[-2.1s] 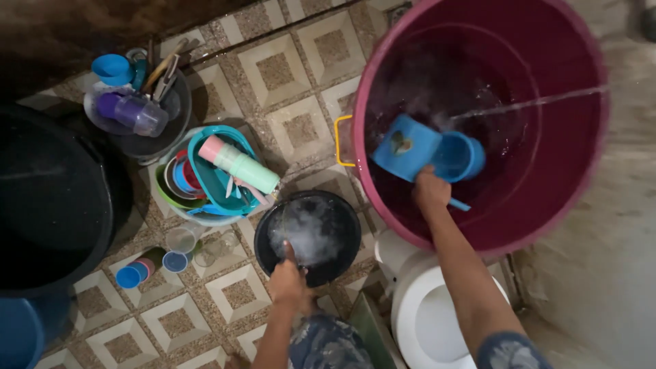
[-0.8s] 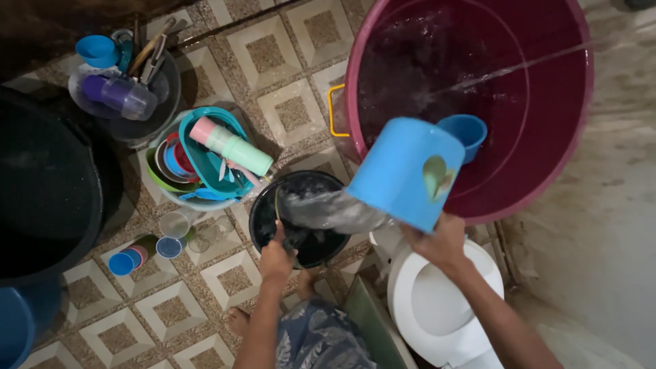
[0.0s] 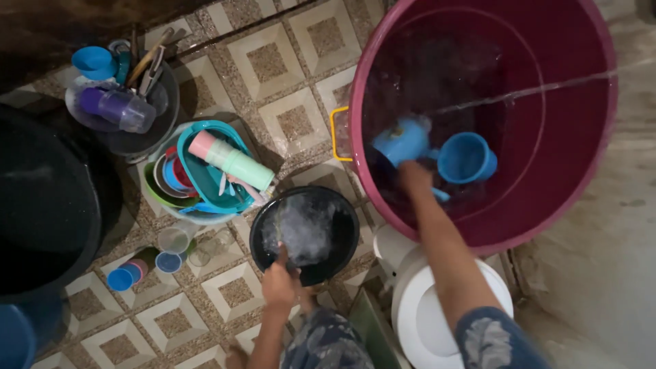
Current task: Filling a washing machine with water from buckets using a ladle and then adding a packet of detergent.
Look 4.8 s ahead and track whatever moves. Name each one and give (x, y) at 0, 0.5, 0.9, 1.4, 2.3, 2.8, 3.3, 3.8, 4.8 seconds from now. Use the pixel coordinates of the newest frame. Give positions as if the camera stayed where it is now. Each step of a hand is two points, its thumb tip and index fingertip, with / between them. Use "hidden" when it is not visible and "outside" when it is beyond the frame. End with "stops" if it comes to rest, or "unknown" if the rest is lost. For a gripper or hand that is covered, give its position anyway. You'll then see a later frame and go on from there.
large blue ladle with sticker: (401, 144) (423, 163) (425, 185) (407, 262) (420, 167) (432, 203) (407, 172) (409, 156) hidden
black bucket with yellow and green handle: (304, 235) (307, 241) (306, 239) (304, 236) (306, 238) (305, 245) (306, 241) (304, 240) (265, 319)
left hand: (296, 270)/(281, 240) (304, 273)/(287, 244) (312, 267)/(294, 236) (307, 262)/(300, 245) (317, 282)/(311, 251) (321, 295)/(310, 256) (316, 262)/(316, 252) (291, 293)/(290, 268) outside/(249, 355)
right hand: (403, 171)/(409, 163) (420, 210)/(426, 200) (414, 245)/(416, 231) (421, 252)/(429, 240) (429, 211)/(436, 210) (432, 259)/(450, 247) (417, 209)/(430, 216) (289, 301)/(293, 280) outside/(264, 368)

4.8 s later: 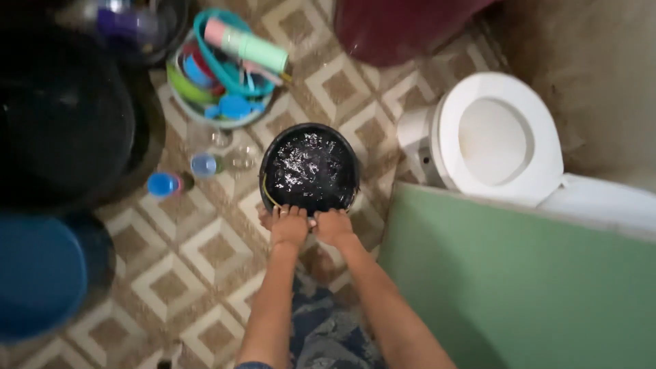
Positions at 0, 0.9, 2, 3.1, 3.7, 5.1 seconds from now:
black bucket with yellow and green handle: (310, 171) (313, 325) outside hidden hidden hidden
left hand: (310, 223)/(300, 214) outside/(318, 368) outside unknown
right hand: (314, 229)/(318, 223) outside/(334, 366) outside unknown

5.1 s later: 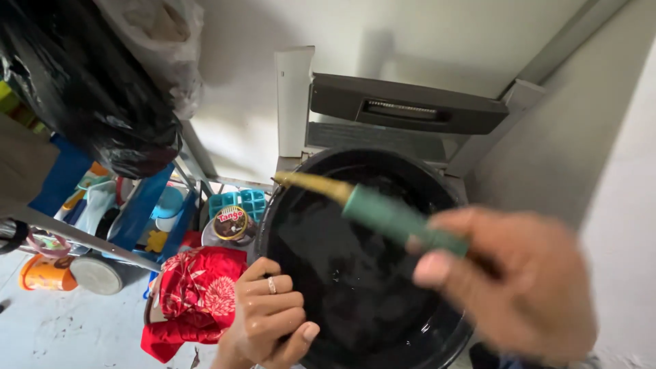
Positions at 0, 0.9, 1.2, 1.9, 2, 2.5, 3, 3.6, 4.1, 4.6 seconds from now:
black bucket with yellow and green handle: (364, 261) (361, 270) (358, 252) (332, 260) (331, 260) (329, 254) (332, 256) (327, 267) (324, 268) (334, 246)
left hand: (317, 329)/(293, 326) outside/(286, 340) (232, 275)/(222, 285) (256, 246)/(237, 278) (253, 238)/(236, 271) (252, 194)/(237, 233) (287, 166)/(267, 193) (326, 149)/(317, 179) (365, 138)/(351, 159) (380, 136)/(363, 148)
right hand: (434, 260)/(437, 236) (433, 199)/(422, 179) (431, 202)/(422, 182) (415, 233)/(407, 234) (415, 229)/(410, 232) (414, 220)/(410, 226) (407, 227)/(404, 229) (403, 237)/(394, 237) (401, 255)/(391, 253) (443, 227)/(420, 225)

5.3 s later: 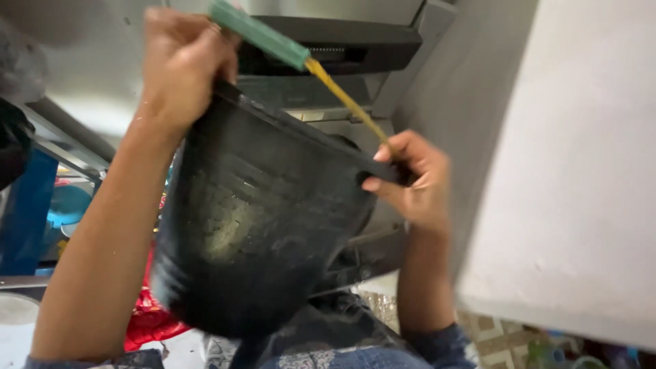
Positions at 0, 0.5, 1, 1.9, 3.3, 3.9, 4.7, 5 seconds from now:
black bucket with yellow and green handle: (269, 210) (333, 348) outside outside stops
left hand: (237, 35)/(239, 71) (214, 240)/(253, 240) outside outside/(446, 364) outside outside outside outside
right hand: (364, 184)/(384, 162) outside outside outside outside outside outside outside

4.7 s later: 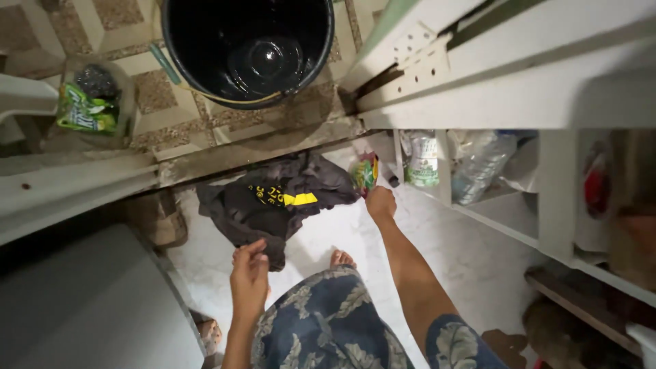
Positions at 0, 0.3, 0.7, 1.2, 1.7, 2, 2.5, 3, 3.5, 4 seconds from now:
pink and green Rinso detergent pouch: (365, 172) (348, 193) hidden hidden hidden hidden hidden hidden hidden hidden
left hand: (266, 258)/(263, 244) (259, 281)/(246, 256) unknown
right hand: (365, 188)/(371, 195) (375, 225)/(374, 223) unknown

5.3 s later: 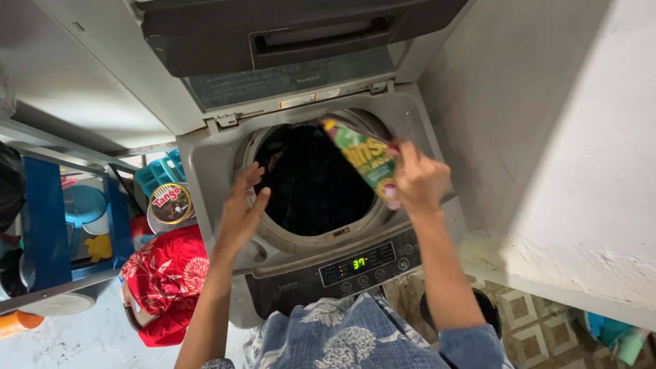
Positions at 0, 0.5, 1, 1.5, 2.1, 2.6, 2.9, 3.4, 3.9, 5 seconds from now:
pink and green Rinso detergent pouch: (366, 160) (364, 183) (382, 195) (353, 162) (375, 207) (358, 171) (344, 150) (389, 200) (345, 163) (392, 159)
right hand: (391, 148)/(397, 149) (401, 174)/(396, 167) (415, 183)/(414, 181) (376, 147)/(380, 147) (405, 190)/(403, 192) (387, 158)/(394, 161) (370, 141)/(374, 139) (412, 184)/(419, 187) (368, 152)/(373, 153) (431, 175)/(421, 167)

